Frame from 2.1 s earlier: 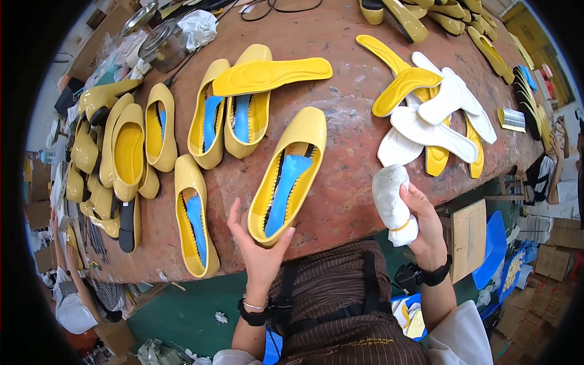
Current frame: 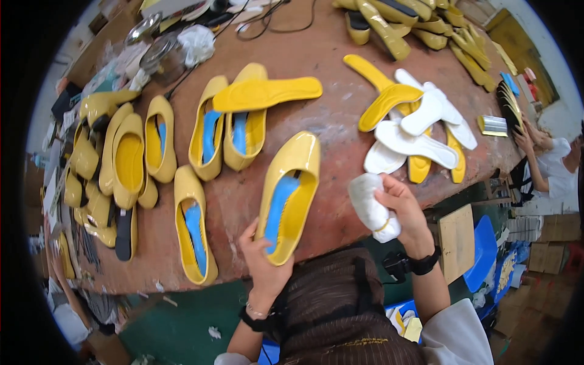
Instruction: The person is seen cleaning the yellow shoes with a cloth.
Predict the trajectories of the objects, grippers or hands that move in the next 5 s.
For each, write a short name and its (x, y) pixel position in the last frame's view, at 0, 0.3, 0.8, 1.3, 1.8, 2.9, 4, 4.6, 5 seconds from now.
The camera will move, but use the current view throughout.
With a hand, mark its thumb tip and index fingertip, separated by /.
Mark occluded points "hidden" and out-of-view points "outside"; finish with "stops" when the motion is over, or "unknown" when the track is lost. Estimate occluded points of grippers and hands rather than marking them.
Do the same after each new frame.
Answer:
white cleaning cloth: (372, 206) (317, 194) stops
silver sticker sheet: (494, 126) (494, 126) (494, 126) (494, 126) (494, 126) (484, 119) (280, 174) (285, 273) (303, 281)
yellow shoe with blue insert: (288, 197) (182, 165) (175, 115) stops
yellow shoe with blue insert: hidden (462, 61) (462, 61) (462, 61) (463, 69) (240, 119) stops
yellow shoe with blue insert: hidden (484, 75) (484, 75) (474, 73) (473, 81) (301, 140) stops
yellow shoe with yellow lining: hidden (467, 48) (467, 48) (467, 48) (478, 68) (460, 86) stops
left hand: (285, 248)/(265, 240) (207, 229)/(172, 226) (214, 118)/(179, 94) (281, 58)/(260, 42) (292, 59)/(274, 45) (239, 158)/(227, 138) (314, 236)/(294, 183) (263, 287)/(273, 269) (267, 293)/(259, 284)
right hand: (362, 198)/(353, 191) (341, 193)/(340, 171) (508, 159)/(503, 149) (464, 90)/(469, 79) (461, 77)/(466, 91) (463, 122)/(466, 124) (362, 251)/(355, 240) (341, 288)/(397, 244) (340, 270)/(340, 267)

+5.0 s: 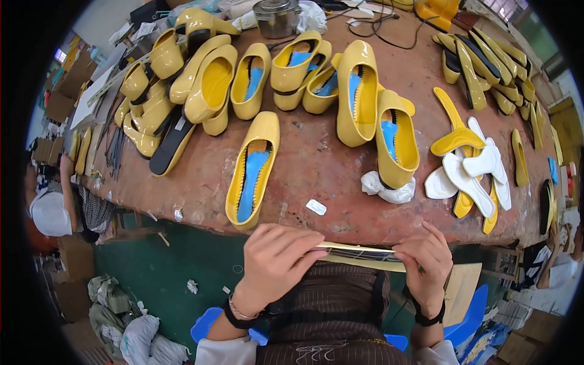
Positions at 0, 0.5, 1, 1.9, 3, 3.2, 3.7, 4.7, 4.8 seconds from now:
silver sticker sheet: (351, 255) (334, 278) (338, 286) (333, 275) (434, 204) stops
yellow shoe with blue insert: (253, 170) (253, 170) (253, 170) (253, 170) (255, 153) (250, 171) (309, 219) (243, 164) (243, 164)
left hand: (319, 250)/(320, 238) (348, 264)/(349, 258) (346, 258)/(351, 259) (351, 263)/(355, 250) (269, 193)/(245, 150) (249, 198)/(223, 161) (259, 257)/(301, 229) (257, 113)/(247, 95) (256, 109)/(246, 102)
right hand: (391, 255)/(395, 251) (375, 260)/(369, 251) (379, 265)/(369, 251) (371, 258)/(371, 227) (471, 225)/(499, 206) (447, 212)/(478, 183) (341, 257)/(329, 197) (422, 227)/(429, 213) (420, 230)/(431, 209)

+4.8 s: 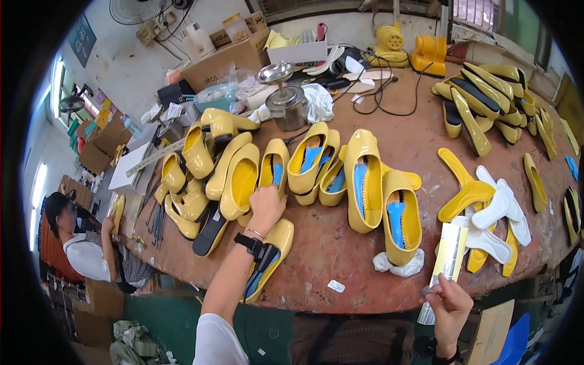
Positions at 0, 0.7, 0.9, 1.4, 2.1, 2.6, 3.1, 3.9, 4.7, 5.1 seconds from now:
white cleaning cloth: (399, 265) (399, 265) (399, 265) (399, 265) (399, 265) (399, 265) (392, 264) (366, 295) (403, 213) (425, 156)
yellow shoe with blue insert: (308, 157) (308, 157) (308, 157) (299, 199) (343, 299) (304, 262) (320, 272) stops
yellow shoe with blue insert: (273, 168) (261, 166) (272, 187) stops
yellow shoe with blue insert: (318, 171) (318, 171) (318, 171) (318, 171) (318, 171) (318, 171) (316, 165) (367, 230) (333, 229) (303, 224)
left hand: (284, 200)/(275, 194) (254, 174)/(253, 176) (301, 174)/(284, 166) (245, 227)/(262, 215) (305, 335)/(311, 329) (288, 305)/(279, 303) (308, 202)/(307, 186) (336, 296)/(332, 281) (303, 312)/(296, 302) (296, 274)/(294, 263)
right hand: (427, 297)/(434, 278) (426, 296)/(438, 268) (427, 299)/(440, 270) (413, 296)/(426, 251) (362, 311)/(397, 249) (419, 280)/(423, 272) (403, 278)/(406, 268) (381, 300)/(381, 288) (423, 222)/(424, 212) (455, 259)/(464, 253)

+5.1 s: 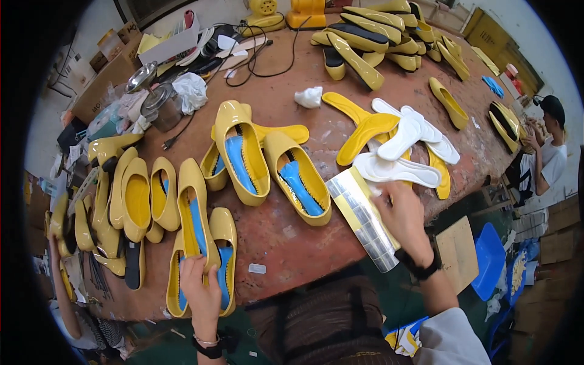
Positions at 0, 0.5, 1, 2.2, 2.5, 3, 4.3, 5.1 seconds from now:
silver sticker sheet: (365, 219) (370, 229) (312, 296) (303, 302) (308, 300) (305, 298) (313, 296) (309, 285)
left hand: (213, 271)/(206, 261) (318, 266)/(304, 236) (320, 290)/(319, 281) (307, 278)/(307, 283) (298, 302)/(298, 295) (303, 297)/(302, 291) (305, 290)/(305, 289) (301, 291)/(301, 284)
right hand: (373, 199)/(381, 189) (366, 252)/(370, 237) (341, 274)/(324, 259) (328, 282)/(315, 247) (352, 265)/(341, 229) (321, 287)/(298, 269) (325, 286)/(306, 274) (326, 286)/(315, 273)

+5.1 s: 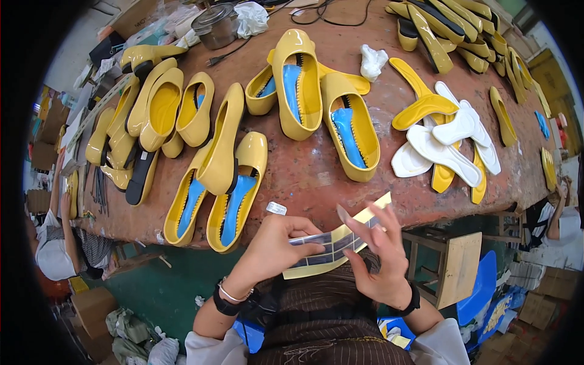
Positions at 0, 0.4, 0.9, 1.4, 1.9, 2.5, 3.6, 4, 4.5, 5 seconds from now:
silver sticker sheet: (336, 243) (348, 240) (360, 236) (390, 224) (411, 140) stops
yellow shoe with blue insert: (222, 139) (222, 139) (222, 139) (222, 139) (222, 139) (222, 139) (222, 139) (215, 163) (227, 202) (222, 155)
yellow shoe with blue insert: (297, 84) (297, 84) (297, 84) (297, 84) (298, 73) (297, 149) (169, 183) (173, 185) stops
left hand: (320, 248)/(321, 240) (332, 241)/(332, 234) (336, 232)/(346, 226) (360, 219)/(377, 197) (328, 126)/(322, 107) (240, 200)/(256, 168) (220, 176)/(198, 160) (178, 207)/(185, 181) (202, 268)/(210, 230) (247, 194)/(232, 181)
right hand: (350, 249)/(351, 230) (348, 235)/(359, 209) (360, 228)/(372, 210) (388, 220)/(414, 198) (452, 215)/(500, 198) (361, 218)/(444, 115) (389, 206)/(441, 153) (339, 231)/(398, 140) (273, 228)/(271, 125) (385, 185)/(392, 168)

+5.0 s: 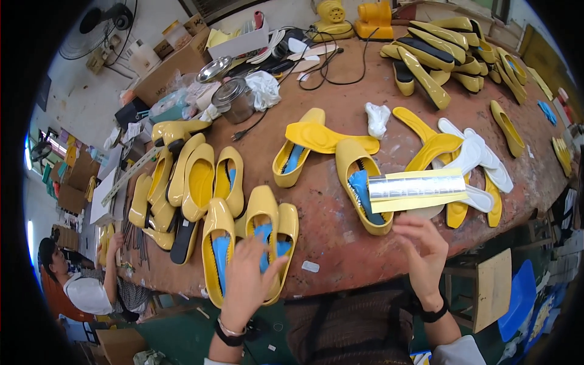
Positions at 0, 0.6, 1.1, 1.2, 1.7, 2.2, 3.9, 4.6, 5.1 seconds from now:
silver sticker sheet: (417, 190) (417, 190) (417, 190) (417, 190) (413, 190) (413, 202) (389, 250) (362, 95) (362, 95)
yellow shoe with blue insert: (297, 150) (270, 146) (298, 253) (305, 259) (215, 238) (247, 237) (241, 233) stops
yellow shoe with blue insert: (362, 187) (362, 187) (362, 187) (362, 187) (362, 187) (362, 187) (362, 187) (349, 197) (340, 254)
left hand: (282, 258)/(269, 248) (254, 137)/(263, 140) (231, 282)/(255, 260) (240, 291)/(263, 266) (209, 310)/(196, 296) (288, 271)/(273, 240) (360, 260)/(358, 231) (367, 235)/(359, 230) (269, 288)/(296, 264)
right hand: (395, 238)/(399, 224) (409, 259)/(429, 213) (335, 295)/(310, 242) (331, 295)/(306, 250) (415, 197)/(422, 179) (382, 195)/(386, 185) (382, 277)/(387, 270) (445, 259)/(451, 253) (365, 290)/(378, 269)

